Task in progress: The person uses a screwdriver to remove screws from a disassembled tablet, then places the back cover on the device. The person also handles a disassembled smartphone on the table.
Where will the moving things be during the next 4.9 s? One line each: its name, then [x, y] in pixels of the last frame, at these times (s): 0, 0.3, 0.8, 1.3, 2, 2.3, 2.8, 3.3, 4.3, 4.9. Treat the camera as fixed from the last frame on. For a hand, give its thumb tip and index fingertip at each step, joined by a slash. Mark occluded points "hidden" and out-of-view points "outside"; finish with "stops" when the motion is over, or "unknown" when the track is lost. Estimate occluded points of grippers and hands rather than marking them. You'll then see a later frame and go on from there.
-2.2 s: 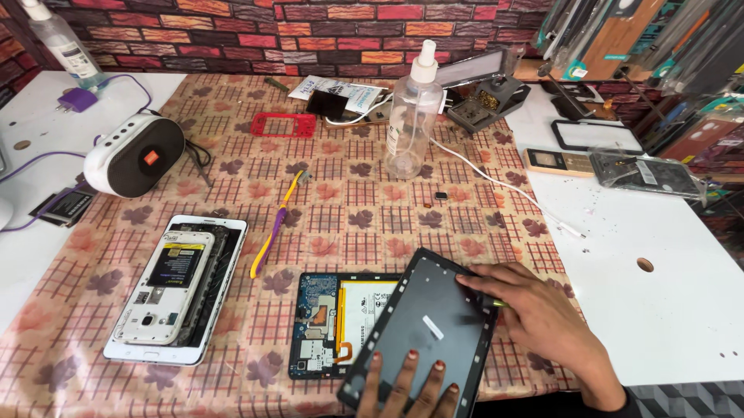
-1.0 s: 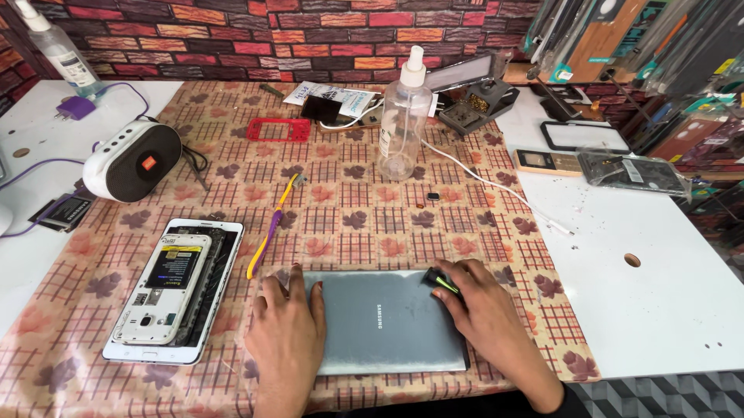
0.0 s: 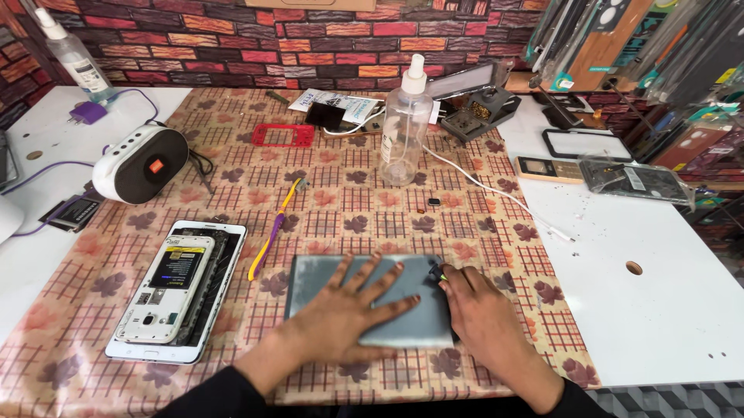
grey Samsung tablet back cover: [369, 301] [346, 237] [344, 229] stops
green and black screwdriver: [441, 275] [439, 281] [445, 286] [452, 282] [451, 287] [446, 296] [463, 300] [465, 297] [465, 301] [465, 304]
white smartphone with exposed battery: [166, 288] [166, 288] [166, 288] [222, 285] [378, 321] [382, 324] [393, 325] [397, 325] [408, 335] [415, 337]
left hand: [397, 355]/[416, 298] [372, 284]/[385, 246] [276, 277]/[253, 233] [240, 324]/[195, 253] [363, 360]/[371, 299] [370, 364]/[368, 304] [374, 363]/[354, 299] [371, 352]/[343, 274] [385, 322]/[371, 304] [393, 325]/[370, 313]
right hand: [447, 292]/[446, 271] [448, 301]/[446, 274] [454, 303]/[450, 274] [459, 299]/[458, 273] [456, 301]/[445, 292] [451, 312]/[441, 299] [454, 313]/[447, 304] [458, 309]/[453, 299] [445, 313]/[467, 299] [450, 322]/[476, 301]

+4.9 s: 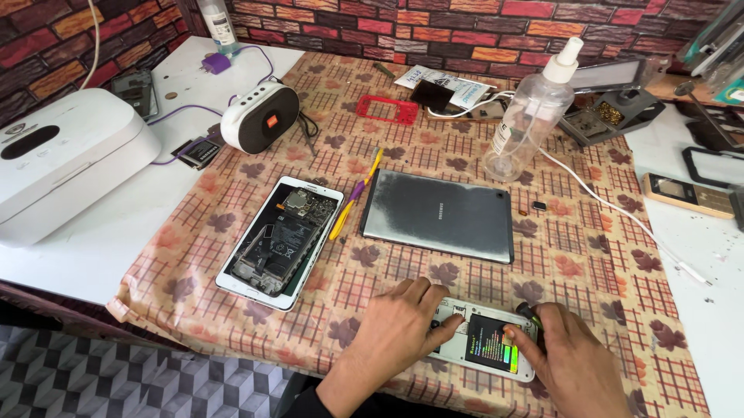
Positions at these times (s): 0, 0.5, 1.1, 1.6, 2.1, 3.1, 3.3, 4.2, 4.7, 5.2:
green and black screwdriver: [534, 318] [529, 319] [527, 319] [521, 322] [523, 326] [520, 341] [518, 339] [518, 350] stops
white smartphone with exposed battery: [479, 338] [474, 337] [475, 336] [481, 342] [480, 346] [466, 345] [464, 342] [468, 340] [466, 335] [463, 333]
left hand: [458, 320]/[435, 302] [455, 317]/[430, 302] [438, 326]/[433, 303] [482, 335]/[483, 307] [482, 343]/[480, 315] [482, 345]/[477, 314] [481, 345]/[472, 313] [428, 315]/[412, 300] [427, 329]/[429, 282] [402, 350]/[423, 320]
right hand: [514, 332]/[546, 318] [508, 332]/[540, 318] [498, 341]/[529, 311] [491, 347]/[522, 314] [483, 359]/[521, 319] [483, 354]/[519, 320] [484, 353]/[518, 321] [489, 353]/[523, 323] [489, 347]/[516, 314] [506, 350]/[517, 308]

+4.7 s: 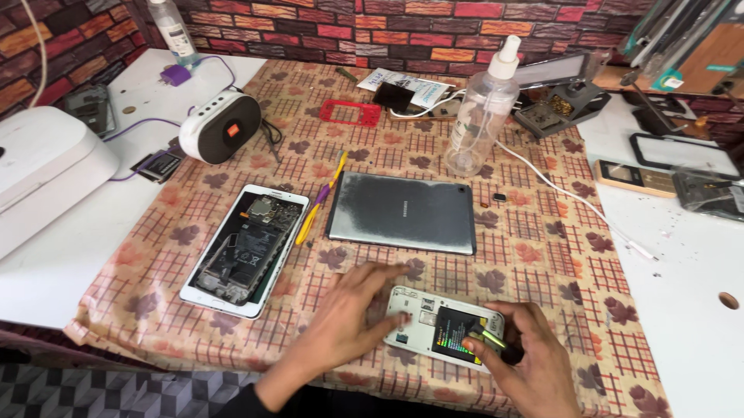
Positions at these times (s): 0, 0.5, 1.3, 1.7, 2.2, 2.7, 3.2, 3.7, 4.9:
green and black screwdriver: [492, 338] [494, 337] [498, 333] [525, 322] [490, 286] [492, 286] [486, 283] [480, 288] [488, 289]
white smartphone with exposed battery: [443, 329] [440, 327] [428, 359] [436, 355] [443, 336] stops
left hand: [403, 326]/[403, 279] [381, 349]/[399, 318] [410, 353]/[416, 300] [431, 331]/[436, 296] [432, 293]/[424, 286] [426, 299]/[423, 290] [424, 299]/[423, 289] [427, 300]/[423, 292] [443, 324]/[445, 302]
right hand: [466, 339]/[490, 304] [483, 340]/[491, 298] [505, 336]/[500, 310] [515, 323]/[545, 288] [476, 291]/[519, 264] [476, 292]/[519, 266] [465, 286]/[511, 258] [471, 301]/[505, 262] [482, 299]/[518, 266]

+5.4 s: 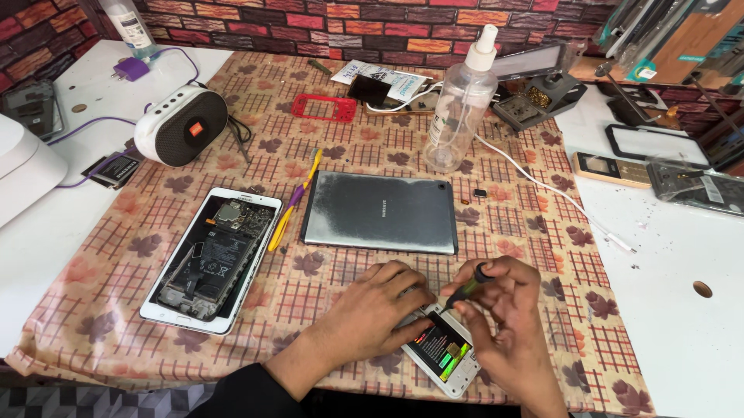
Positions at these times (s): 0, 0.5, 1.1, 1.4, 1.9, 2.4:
right hand: [460, 309]/[488, 266] [459, 307]/[493, 268] [469, 308]/[499, 272] [471, 306]/[498, 272] [463, 307]/[502, 271] [459, 304]/[497, 268]

